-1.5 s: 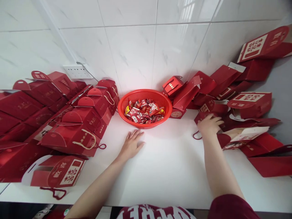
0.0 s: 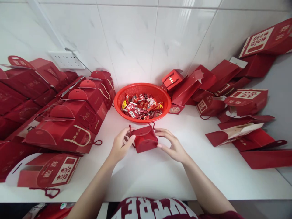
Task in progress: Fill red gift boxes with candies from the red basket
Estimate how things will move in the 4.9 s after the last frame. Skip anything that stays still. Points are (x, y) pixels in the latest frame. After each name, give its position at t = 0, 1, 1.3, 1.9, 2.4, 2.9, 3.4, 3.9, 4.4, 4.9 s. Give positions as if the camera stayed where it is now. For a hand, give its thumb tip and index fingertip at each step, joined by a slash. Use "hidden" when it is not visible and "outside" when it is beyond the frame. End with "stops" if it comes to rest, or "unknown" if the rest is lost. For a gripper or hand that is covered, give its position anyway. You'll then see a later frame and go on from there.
small red gift box with round gold emblem: (145, 138) (149, 140) (150, 140) (149, 139) (149, 140) (151, 146) (149, 147) (149, 144) stops
left hand: (134, 135)/(134, 130) (140, 142)/(146, 134) (144, 147)/(148, 135) (147, 151)/(150, 138) (145, 151)/(146, 153) (149, 157)/(148, 154) (151, 160)/(143, 129) (150, 157)/(143, 127) (150, 155)/(144, 128) (148, 155)/(154, 140)
right hand: (159, 144)/(155, 135) (158, 155)/(152, 154) (155, 151)/(150, 150) (152, 150)/(153, 149) (156, 147)/(150, 145) (156, 134)/(152, 132) (154, 137)/(151, 137) (164, 140)/(167, 149) (156, 142)/(152, 133) (147, 156)/(149, 130)

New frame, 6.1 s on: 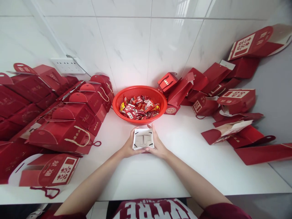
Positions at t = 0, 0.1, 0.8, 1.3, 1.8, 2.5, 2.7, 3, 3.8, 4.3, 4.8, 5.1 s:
small red gift box with round gold emblem: (143, 139) (142, 136) (142, 135) (139, 134) (139, 134) (140, 134) (140, 134) (140, 134) (144, 137) stops
red candy with gold lettering: hidden hidden hidden hidden (144, 107) (141, 113) (143, 143) stops
left hand: (145, 150)/(139, 127) (144, 147)/(139, 126) (142, 144)/(138, 125) (140, 143)/(136, 125) (140, 142)/(136, 125) (141, 144)/(137, 125) (141, 145)/(137, 125) (142, 145)/(138, 125) (144, 147)/(140, 128) (143, 147)/(140, 127) (124, 117)/(124, 113) (136, 106)/(128, 104)
right hand: (144, 150)/(153, 124) (143, 147)/(153, 124) (144, 116)/(141, 114) (140, 119)/(139, 117) (140, 109)/(139, 111) (141, 113)/(141, 115) (143, 115)/(141, 116) (143, 133)/(142, 124) (145, 148)/(151, 126) stops

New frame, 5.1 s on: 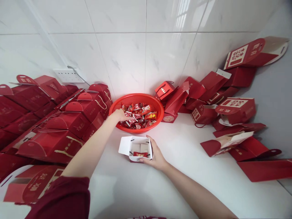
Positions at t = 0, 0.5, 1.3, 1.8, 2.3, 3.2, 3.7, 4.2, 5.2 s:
red and white candy packet: hidden (129, 109) (125, 102) (129, 105) (139, 141) (138, 148) stops
left hand: (133, 115)/(126, 113) (133, 103)/(135, 108) (131, 105)/(131, 105) (134, 107)/(133, 107) (142, 144)/(139, 145) (140, 167)/(136, 137) (137, 157)/(131, 133) stops
right hand: (140, 160)/(147, 136) (141, 160)/(147, 136) (141, 160)/(147, 136) (141, 160)/(147, 136) (141, 162)/(146, 137) (145, 171)/(145, 138) (153, 123)/(149, 123) (133, 123)/(133, 123) (134, 126)/(135, 124)

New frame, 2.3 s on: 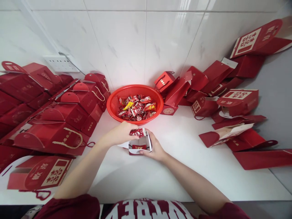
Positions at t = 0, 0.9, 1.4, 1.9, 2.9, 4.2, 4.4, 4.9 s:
small red gift box with round gold emblem: (139, 143) (139, 144) (136, 138) stops
red and white candy packet: (138, 133) (137, 140) (137, 140) (137, 140) (137, 140) (137, 140) (137, 140) hidden
small red wrapped candy: hidden hidden hidden hidden hidden (134, 109) (133, 113) (135, 140)
left hand: (140, 136)/(138, 137) (139, 158)/(135, 129) (136, 148)/(130, 126) (135, 149)/(131, 127) (135, 148)/(130, 127) (135, 147)/(131, 127) (135, 147)/(131, 127) (136, 151)/(132, 127)
right hand: (140, 153)/(145, 129) (143, 161)/(144, 130) (153, 115)/(148, 114) (132, 116)/(131, 115) (133, 118)/(134, 116) (130, 112)/(131, 113) (130, 114)/(129, 114) (140, 129)/(136, 123)

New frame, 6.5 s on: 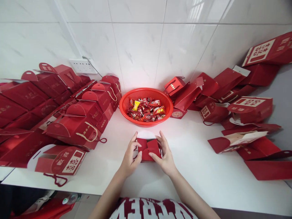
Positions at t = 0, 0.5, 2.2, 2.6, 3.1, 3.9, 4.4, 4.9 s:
small red gift box with round gold emblem: (148, 150) (146, 152) (50, 154) (46, 156) (54, 153) (65, 148) stops
left hand: (140, 152)/(142, 147) (152, 160)/(144, 140) (62, 150)/(41, 142) (71, 164)/(2, 164) unknown
right hand: (151, 152)/(161, 132) (156, 153)/(150, 141) (154, 155)/(150, 151) (154, 154)/(150, 151) (154, 154)/(150, 151) (156, 155)/(151, 152) (201, 154)/(199, 148) (221, 139)/(228, 134)

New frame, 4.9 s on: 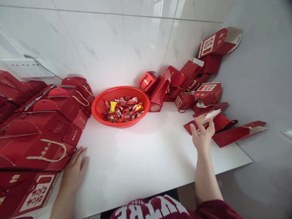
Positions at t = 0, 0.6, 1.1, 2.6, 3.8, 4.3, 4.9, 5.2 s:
red and cream gift box with cartoon couple: (202, 122) (158, 138) (150, 138) (126, 144) (124, 144) (122, 142) (120, 145) (118, 145)
left hand: (88, 158)/(87, 148) (106, 158)/(105, 149) (128, 150)/(135, 143) (128, 139)/(124, 146) (117, 147)/(127, 131) (116, 143)/(133, 138) (116, 146)/(136, 135) (117, 146)/(134, 139)
right hand: (192, 125)/(196, 119) (174, 138)/(168, 137) (161, 135)/(165, 129) (134, 137)/(136, 140) (137, 140)/(132, 142) (136, 139)/(133, 138) (128, 119)/(122, 122) (122, 112)/(119, 112)

